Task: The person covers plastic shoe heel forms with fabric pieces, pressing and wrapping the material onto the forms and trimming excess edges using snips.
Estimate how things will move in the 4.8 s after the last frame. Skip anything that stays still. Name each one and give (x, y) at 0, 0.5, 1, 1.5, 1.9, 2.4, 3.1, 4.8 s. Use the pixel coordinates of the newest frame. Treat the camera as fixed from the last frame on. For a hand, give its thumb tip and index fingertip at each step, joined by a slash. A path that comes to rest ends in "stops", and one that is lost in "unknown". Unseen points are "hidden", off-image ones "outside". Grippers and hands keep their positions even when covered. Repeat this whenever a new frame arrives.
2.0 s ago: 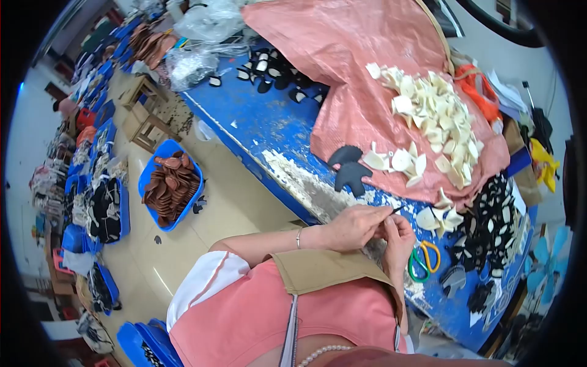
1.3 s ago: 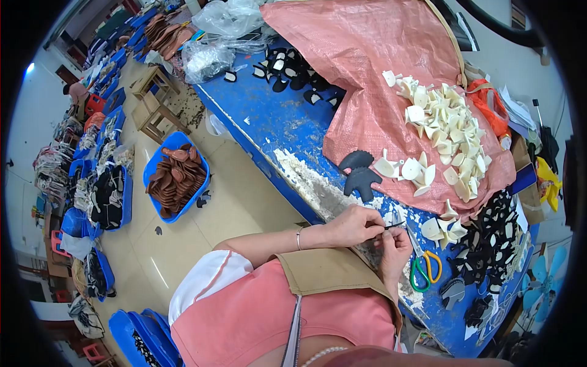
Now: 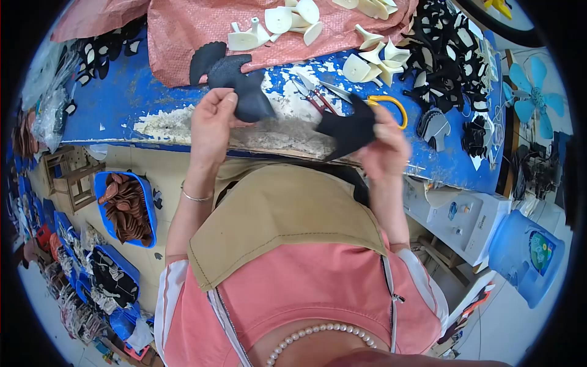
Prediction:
dark fabric heel cover: (251, 103) (271, 117) (262, 103) (237, 105) (242, 106) (244, 107) (240, 103) (245, 104)
dark fabric heel cover: (349, 128) (358, 111) stops
white plastic heel form: (259, 33) (259, 33) (259, 33) (259, 33) hidden hidden (307, 47) (313, 72)
white plastic heel form: (241, 40) (241, 40) (241, 40) (241, 40) (241, 40) (236, 40) (291, 63) (288, 75)
left hand: (240, 99)/(245, 94) (251, 103)/(261, 101) (275, 145)/(285, 112) (228, 100)/(237, 78) (235, 99)/(251, 82) (238, 100)/(254, 83) (228, 94)/(248, 76) (231, 95)/(252, 78)
right hand: (370, 127)/(366, 116) (287, 127)/(282, 106) (270, 103)/(270, 89) (294, 80)/(293, 73) (248, 13)/(254, 5) (250, 38)/(238, 27) (307, 32)/(308, 17) (331, 42)/(311, 61)

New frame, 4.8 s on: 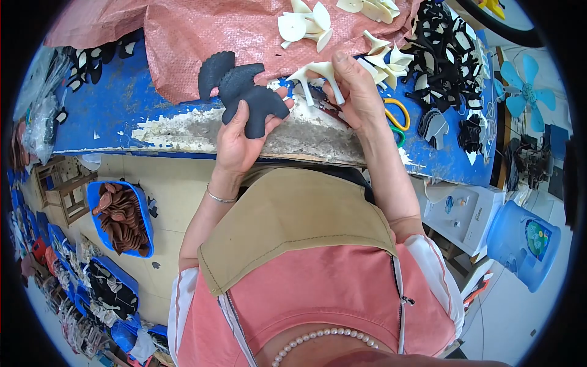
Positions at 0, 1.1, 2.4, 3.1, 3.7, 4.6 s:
dark fabric heel cover: (257, 108) (247, 112) (244, 113) (241, 116) (244, 121) (258, 139)
white plastic heel form: (327, 77) (275, 103) (270, 113) (264, 117) (265, 115) (276, 157)
white plastic heel form: (302, 80) (281, 63) stops
left hand: (243, 99)/(262, 82) (240, 102)/(258, 79) (246, 108)/(266, 90) (245, 118)/(262, 96) (250, 133)/(261, 112) (263, 164)/(262, 161)
right hand: (346, 48)/(323, 65) (274, 114)/(277, 97) (273, 125)/(274, 110) (270, 129)/(268, 114) (271, 127)/(268, 113) (277, 152)/(268, 140)

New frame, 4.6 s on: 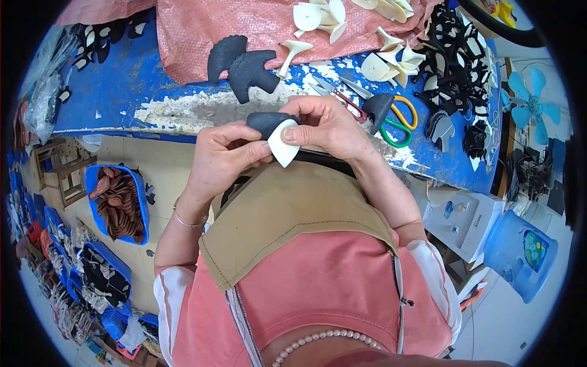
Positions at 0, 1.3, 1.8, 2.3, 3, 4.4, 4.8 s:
dark fabric heel cover: (265, 123) (290, 162) (294, 154) (270, 121) (284, 134) (274, 118) (275, 120)
white plastic heel form: (283, 143) (295, 153) (302, 142) (255, 106) (271, 113) stops
left hand: (269, 150)/(268, 147) (280, 147)/(292, 158) (282, 154)/(283, 164) (232, 132)/(244, 152) (281, 129)/(266, 81) (272, 117)/(274, 93) (273, 118)/(280, 93)
right hand: (284, 138)/(276, 124) (297, 140)/(286, 123) (299, 128)/(290, 113) (310, 101)/(304, 72) (299, 121)/(294, 102) (287, 118)/(288, 111) (291, 119)/(292, 113)

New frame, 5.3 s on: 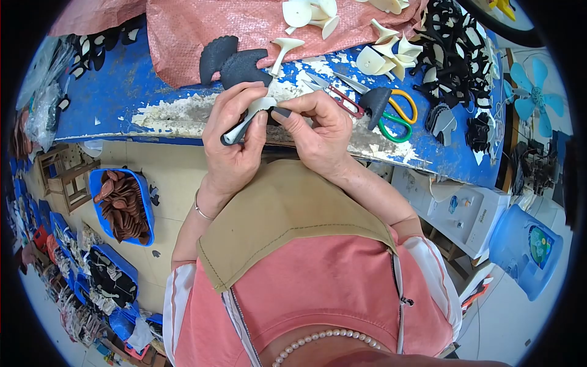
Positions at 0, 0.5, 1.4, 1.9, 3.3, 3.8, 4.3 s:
dark fabric heel cover: (263, 117) (262, 116) (264, 119) (273, 131) (269, 143) (269, 133) (257, 116)
white plastic heel form: (257, 110) (257, 110) (257, 107) (264, 123) (277, 147) (274, 146) (260, 134)
left hand: (262, 118)/(267, 92) (261, 117)/(266, 94) (260, 116)/(268, 94) (271, 132)/(279, 115) (273, 142)/(288, 141) (274, 136)/(289, 138) (262, 120)/(275, 128)
right hand: (280, 116)/(281, 109) (279, 116)/(280, 109) (279, 113)/(281, 100) (268, 127)/(265, 111) (267, 122)/(265, 112) (275, 111)/(269, 105) (304, 92)/(299, 85)

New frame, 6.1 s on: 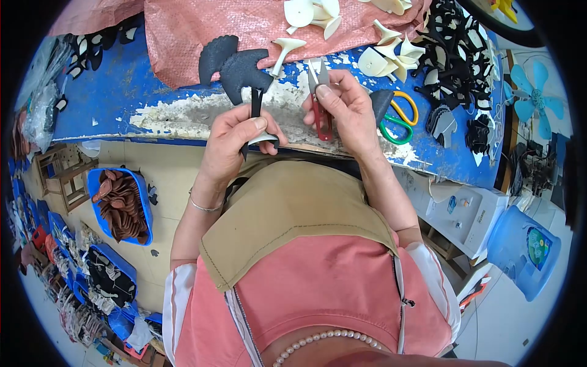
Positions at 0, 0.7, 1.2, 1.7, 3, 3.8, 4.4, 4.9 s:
dark fabric heel cover: (256, 116) (256, 115) (249, 122) (254, 128) (260, 132) (263, 135) (270, 132) (251, 121)
white plastic heel form: (261, 134) (262, 133) (258, 128) (264, 131) (268, 133) (273, 137) (277, 145) (261, 126)
red-handled thread snips: (320, 103) (321, 90) (300, 109) (279, 129) (282, 132) (299, 102) (299, 108) (309, 106)
left hand: (262, 120)/(275, 128) (263, 120)/(275, 127) (251, 103)/(274, 117) (253, 103)/(279, 112) (263, 107)/(281, 114) (261, 108)/(281, 111) (275, 137)/(285, 129) (261, 135)/(258, 118)
right hand: (319, 92)/(317, 81) (318, 89)/(303, 89) (304, 108)/(295, 124) (289, 133)/(298, 146) (289, 139)/(298, 136) (273, 114)/(268, 103) (273, 119)/(267, 113) (286, 118)/(284, 115)

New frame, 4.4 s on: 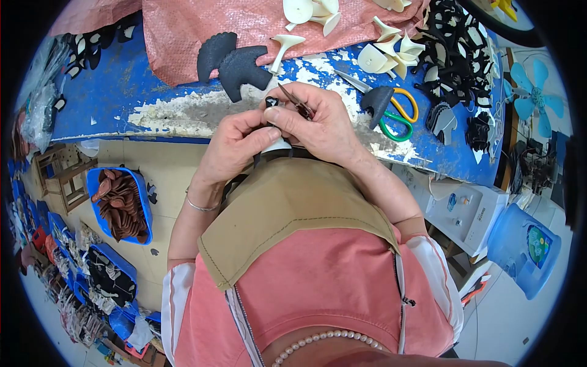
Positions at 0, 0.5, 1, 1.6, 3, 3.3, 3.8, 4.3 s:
dark fabric heel cover: (269, 128) (249, 117) (250, 121) (246, 117) (246, 118) (244, 118) (239, 130) (233, 136)
white plastic heel form: (276, 141) (260, 123) (259, 125) (258, 127) (261, 132) (256, 134) (253, 134) (245, 147)
red-handled thread snips: (298, 104) (309, 102) (280, 130) (316, 106) (313, 125) (308, 128) (309, 125) (298, 136)
left hand: (274, 134)/(285, 125) (260, 132)/(257, 115) (264, 137)/(245, 132) (256, 129)/(238, 115) (252, 114)/(252, 100) (249, 115)/(249, 102) (232, 102)/(243, 91) (228, 107)/(238, 100)
right hand: (272, 116)/(266, 109) (285, 114)/(283, 112) (290, 134)/(282, 153) (282, 128)/(282, 114) (280, 132)/(276, 126) (279, 137)/(272, 129) (276, 136)/(274, 130) (269, 146)/(268, 139)

